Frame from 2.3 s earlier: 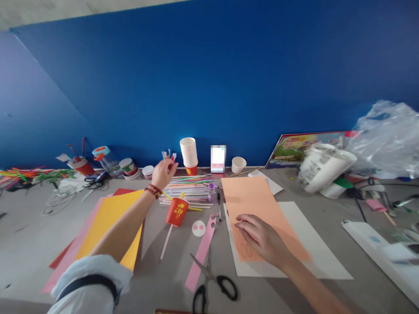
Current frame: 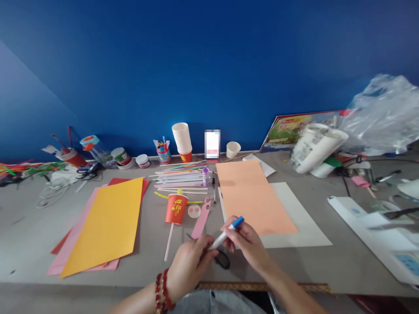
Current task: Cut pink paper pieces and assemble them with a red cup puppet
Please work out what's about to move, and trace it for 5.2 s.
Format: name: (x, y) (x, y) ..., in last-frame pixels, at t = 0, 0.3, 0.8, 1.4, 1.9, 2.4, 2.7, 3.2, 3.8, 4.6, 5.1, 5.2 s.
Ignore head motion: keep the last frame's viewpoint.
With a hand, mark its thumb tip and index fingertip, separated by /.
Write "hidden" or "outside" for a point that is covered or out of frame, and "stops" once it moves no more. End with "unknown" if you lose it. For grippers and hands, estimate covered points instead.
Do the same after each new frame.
white marker with blue cap: (226, 234) (235, 242) (216, 252) (215, 242) (214, 235) (216, 232) (213, 235) (210, 221) (137, 148) (160, 145) hidden hidden
white marker with red ends: hidden hidden hidden hidden hidden hidden hidden hidden hidden hidden (163, 148) (158, 141)
left hand: (215, 254)/(217, 252) (215, 254)/(222, 245) (219, 253)/(219, 251) (220, 250)/(220, 250) (194, 236)/(197, 231) (204, 238)/(201, 235) (206, 244)/(200, 239) (192, 223)/(193, 215) (131, 145)/(130, 145) (158, 136)/(157, 135) (162, 139)/(162, 140) (155, 134)/(155, 134)
right hand: (225, 228)/(225, 234) (241, 234)/(245, 243) (222, 270)/(222, 272) (217, 256)/(224, 266) (224, 236)/(229, 243) (220, 229)/(227, 239) (215, 233)/(225, 241) (219, 223)/(223, 229) (260, 200)/(256, 198) (254, 204)/(251, 207) (254, 207)/(252, 210) (256, 207)/(252, 210)

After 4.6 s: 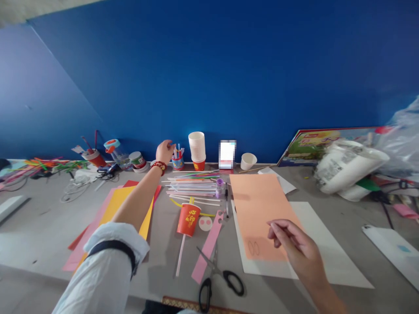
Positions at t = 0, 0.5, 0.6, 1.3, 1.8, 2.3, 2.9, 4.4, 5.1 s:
white marker with red ends: hidden (178, 155) (175, 148) (265, 271) (287, 270) (286, 252) (278, 254) (275, 255) (277, 258)
red marker cap: hidden hidden hidden (235, 275) (258, 284) (253, 290) stops
left hand: (174, 144)/(173, 143) (178, 147)/(178, 147) (173, 142)/(173, 142) (237, 277)/(234, 284) (258, 282)/(246, 303) (258, 297)/(256, 282) (255, 294)/(254, 282) stops
right hand: (275, 226)/(270, 228) (275, 228)/(272, 231) (277, 229)/(272, 231) (247, 266)/(247, 279) (275, 261)/(278, 274) (265, 245)/(266, 249) (260, 246)/(266, 254) (259, 247)/(264, 256) (259, 250)/(266, 259)

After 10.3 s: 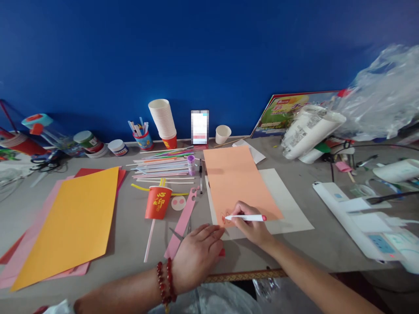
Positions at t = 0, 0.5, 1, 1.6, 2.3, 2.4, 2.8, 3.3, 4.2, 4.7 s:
white marker with red ends: (246, 217) (240, 207) (237, 208) stops
red marker cap: (222, 253) (217, 241) (220, 240) stops
peach paper sheet: (238, 183) (231, 177) stops
left hand: (223, 255)/(224, 247) (218, 243)/(220, 237) (220, 244)/(218, 234) stops
right hand: (232, 214)/(236, 220) (227, 206)/(231, 209) (225, 206)/(230, 211) stops

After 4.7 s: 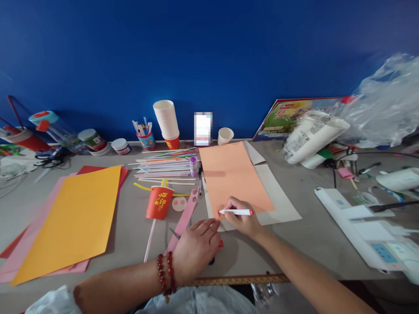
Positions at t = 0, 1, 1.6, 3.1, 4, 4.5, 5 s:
right hand: (226, 211)/(229, 215) (231, 208)/(236, 214) (232, 208)/(235, 214) (233, 212)/(238, 217) (232, 209)/(236, 214) (233, 211)/(237, 216) (233, 213)/(238, 218)

